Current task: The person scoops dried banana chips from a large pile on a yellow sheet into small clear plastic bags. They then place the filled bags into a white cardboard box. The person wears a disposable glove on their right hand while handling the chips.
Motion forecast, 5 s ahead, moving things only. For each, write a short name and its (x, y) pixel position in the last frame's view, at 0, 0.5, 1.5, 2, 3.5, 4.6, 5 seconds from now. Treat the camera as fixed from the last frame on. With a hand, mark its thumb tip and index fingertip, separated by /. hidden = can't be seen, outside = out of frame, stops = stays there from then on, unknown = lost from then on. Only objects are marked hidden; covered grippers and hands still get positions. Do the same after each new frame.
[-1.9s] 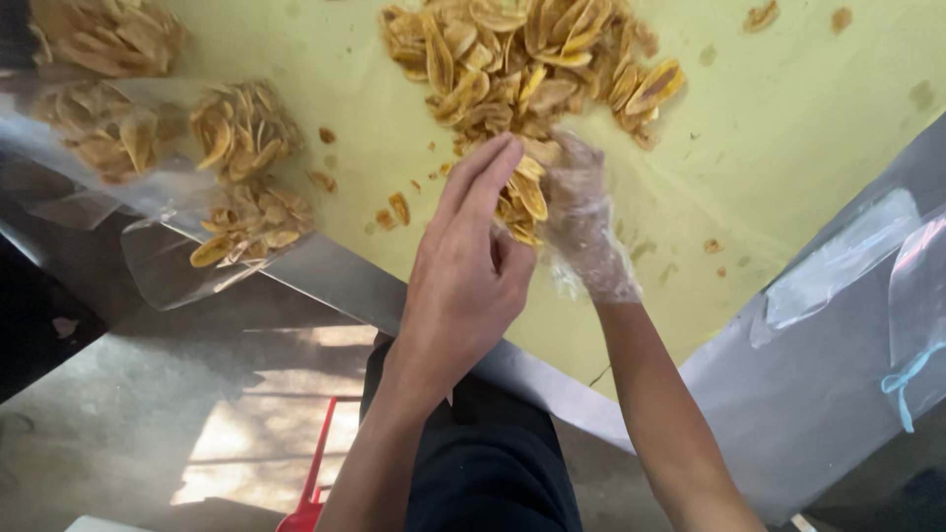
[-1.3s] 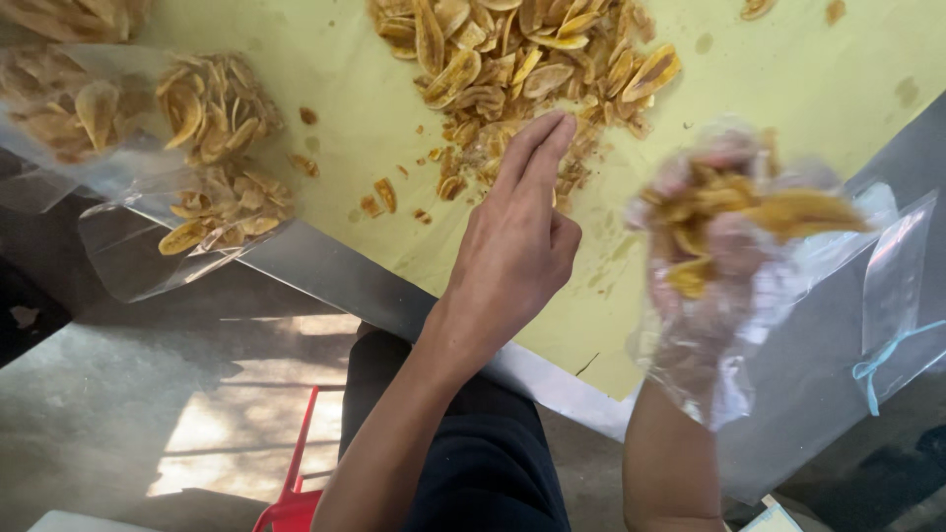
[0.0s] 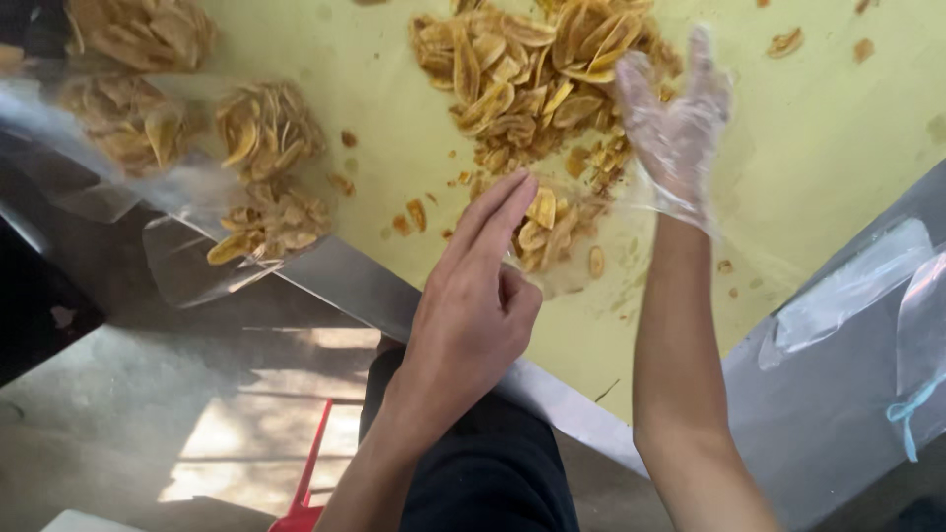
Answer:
small clear plastic bag of banana chips: (554, 229) (551, 226) (582, 221) (566, 286) (499, 323) (506, 294) (483, 299)
handful of banana chips: (603, 44) (597, 128) hidden hidden hidden hidden hidden
handful of banana chips: hidden hidden hidden hidden (567, 215) (512, 318) hidden
left hand: (512, 280)/(522, 180) (519, 273)/(522, 172) (555, 270)/(569, 172) (550, 347)/(589, 260) (495, 372)/(492, 304) (509, 343)/(486, 268) (499, 378)/(492, 295)
right hand: (630, 73)/(678, 32) (587, 146)/(590, 110) (681, 233)/(727, 212) (617, 314)/(623, 318) (512, 257)/(583, 177) (517, 346)/(548, 349) (568, 327)/(576, 332)

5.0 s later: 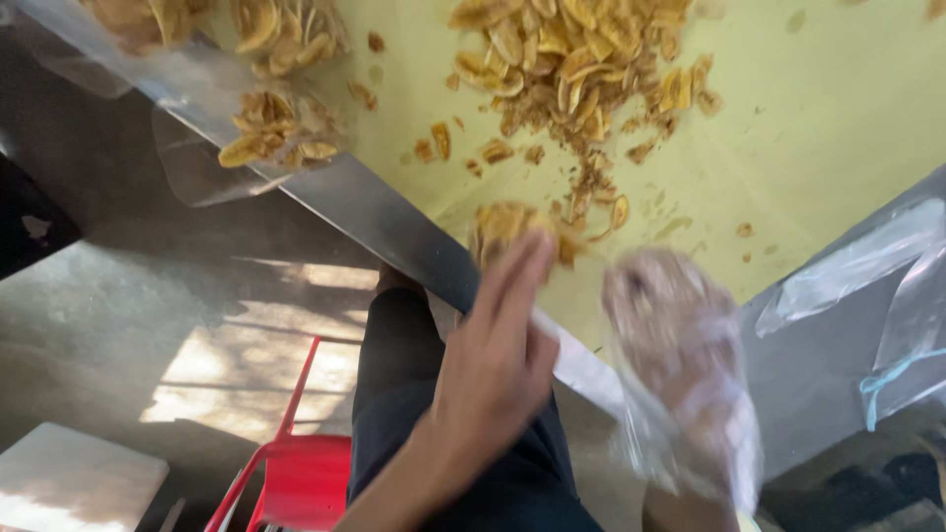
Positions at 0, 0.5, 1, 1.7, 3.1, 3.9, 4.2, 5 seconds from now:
small clear plastic bag of banana chips: (520, 236) (533, 189) (526, 258) outside outside stops
left hand: (536, 317)/(546, 225) (516, 293)/(545, 236) (494, 298)/(523, 248) outside outside outside outside outside
right hand: (609, 274)/(617, 278) (600, 296)/(609, 298) (623, 280)/(629, 281) (587, 285)/(619, 266) unknown

